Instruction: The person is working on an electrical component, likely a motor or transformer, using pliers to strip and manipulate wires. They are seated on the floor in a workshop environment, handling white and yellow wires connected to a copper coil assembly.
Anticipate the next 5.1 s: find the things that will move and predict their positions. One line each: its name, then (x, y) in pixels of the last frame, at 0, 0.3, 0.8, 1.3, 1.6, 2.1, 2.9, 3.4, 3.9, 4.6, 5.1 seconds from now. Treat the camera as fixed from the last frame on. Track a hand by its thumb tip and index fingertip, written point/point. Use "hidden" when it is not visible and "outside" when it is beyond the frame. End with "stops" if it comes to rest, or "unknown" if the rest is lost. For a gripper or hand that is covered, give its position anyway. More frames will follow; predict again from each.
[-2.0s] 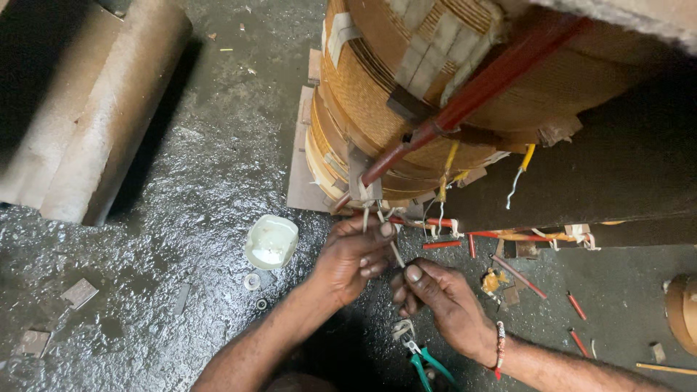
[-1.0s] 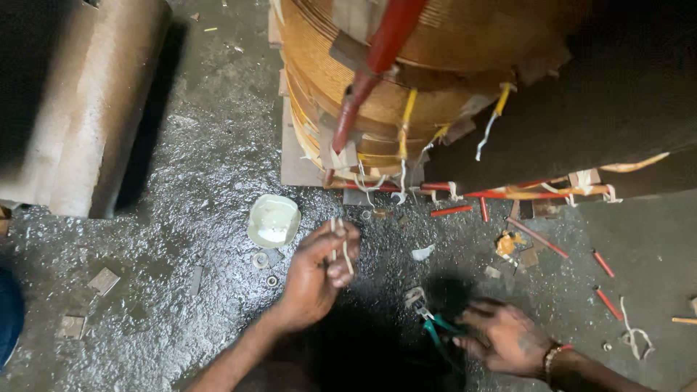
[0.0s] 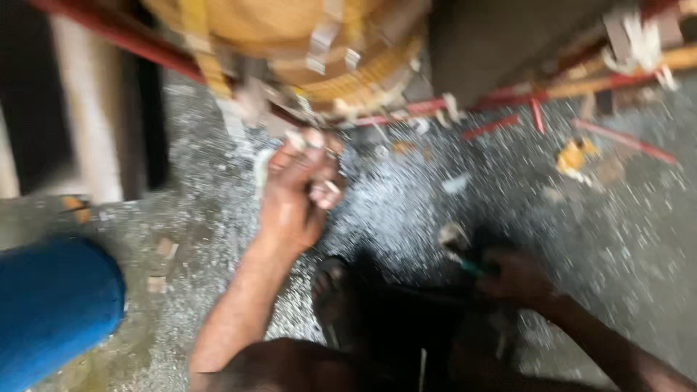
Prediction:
green-handled cutting pliers: (466, 262) (419, 235) (382, 190) (383, 184) (383, 181) (384, 175) (391, 144) (434, 239) (463, 249) (449, 262) (449, 262)
short white insulating sleeve: (330, 186) (336, 179) (344, 179) (346, 176) (344, 175) (343, 175) (351, 167) (354, 172) (356, 176) (359, 203) (354, 208)
short white insulating sleeve: (296, 142) (305, 141) (313, 143) (314, 140) (313, 137) (315, 135) (324, 126) (327, 142) (323, 156) (318, 191) (321, 183)
short thin coil lead wire: hidden hidden (326, 120) (324, 114) (322, 109) (321, 108) (324, 105) (319, 120) (319, 120) (319, 120) (326, 135)
left hand: (319, 146)/(326, 149) (327, 138)/(334, 150) (333, 142)/(342, 153) (332, 133)/(343, 143) (333, 129)/(346, 142) (338, 131)/(348, 144) (348, 122)/(356, 131) (349, 142)/(361, 147) (348, 150)/(351, 162) (358, 190)/(361, 166) (363, 179)/(373, 165)
right hand: (475, 286)/(480, 267) (438, 264)/(424, 247) (408, 193)/(398, 207) (410, 184)/(400, 201) (414, 175)/(396, 193) (399, 209)/(379, 194) (415, 155)/(412, 145) (443, 257)/(431, 237) (458, 261)/(460, 237) (395, 123)/(377, 134) (361, 119)/(352, 129)

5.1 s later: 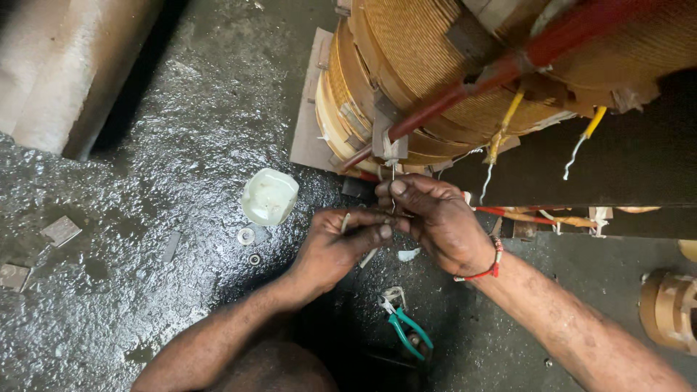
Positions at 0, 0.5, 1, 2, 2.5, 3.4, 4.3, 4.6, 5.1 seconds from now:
short white insulating sleeve: (370, 255) (391, 235) (400, 210) (401, 206) (402, 202) (405, 190) (430, 176) stops
short white insulating sleeve: (345, 223) (354, 200) (351, 178) (346, 178) (360, 176) (358, 169) (369, 169) (347, 240) (374, 246)
short thin coil lead wire: (393, 191) (395, 181) (396, 166) (394, 167) hidden hidden hidden hidden hidden
long thin lead wire with yellow base: (451, 176) (451, 176) (451, 176) (451, 176) (451, 176) (451, 176) (463, 181) (469, 194) (465, 197)
left hand: (387, 233)/(399, 224) (392, 211)/(400, 211) (398, 182)/(398, 176) (396, 181)/(392, 177) (397, 178)/(405, 185) (394, 176)/(403, 173) (396, 159)/(405, 162) (359, 213)/(366, 212) (390, 236)/(400, 227)
right hand: (401, 185)/(385, 189) (406, 187)/(386, 186) (444, 182)/(421, 162) (414, 163)/(403, 167) (444, 203)/(405, 197) (426, 316)/(416, 307) (442, 213)/(427, 205) (446, 227)/(428, 220) (422, 230)/(419, 236)

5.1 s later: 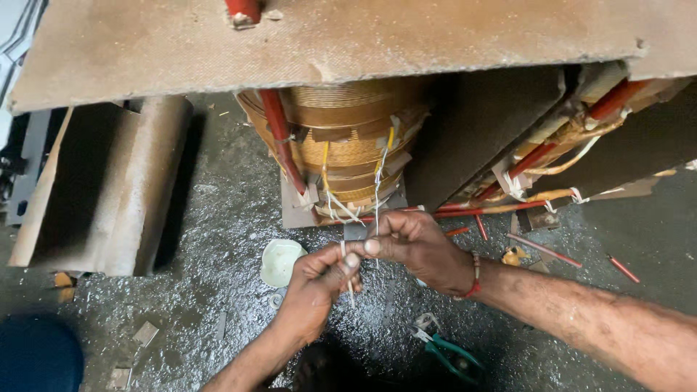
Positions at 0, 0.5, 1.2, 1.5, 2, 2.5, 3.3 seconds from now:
short white insulating sleeve: (347, 274) (365, 282) (366, 290) (367, 240) (360, 229) (359, 220) (361, 210)
long thin lead wire with yellow base: (377, 212) (371, 217) (370, 215) (371, 200) (373, 191) (371, 175) (372, 174)
left hand: (357, 262)/(367, 253) (364, 278)/(371, 265) (363, 269)/(377, 265) (366, 219)/(376, 220) (369, 210)/(377, 212) (372, 194)/(363, 187) (370, 193)/(372, 195)
right hand: (371, 249)/(373, 254) (369, 247)/(356, 245) (366, 238)/(352, 235) (382, 174)/(372, 190) (369, 176)/(366, 195) (401, 193)/(378, 216) (400, 202)/(377, 201)

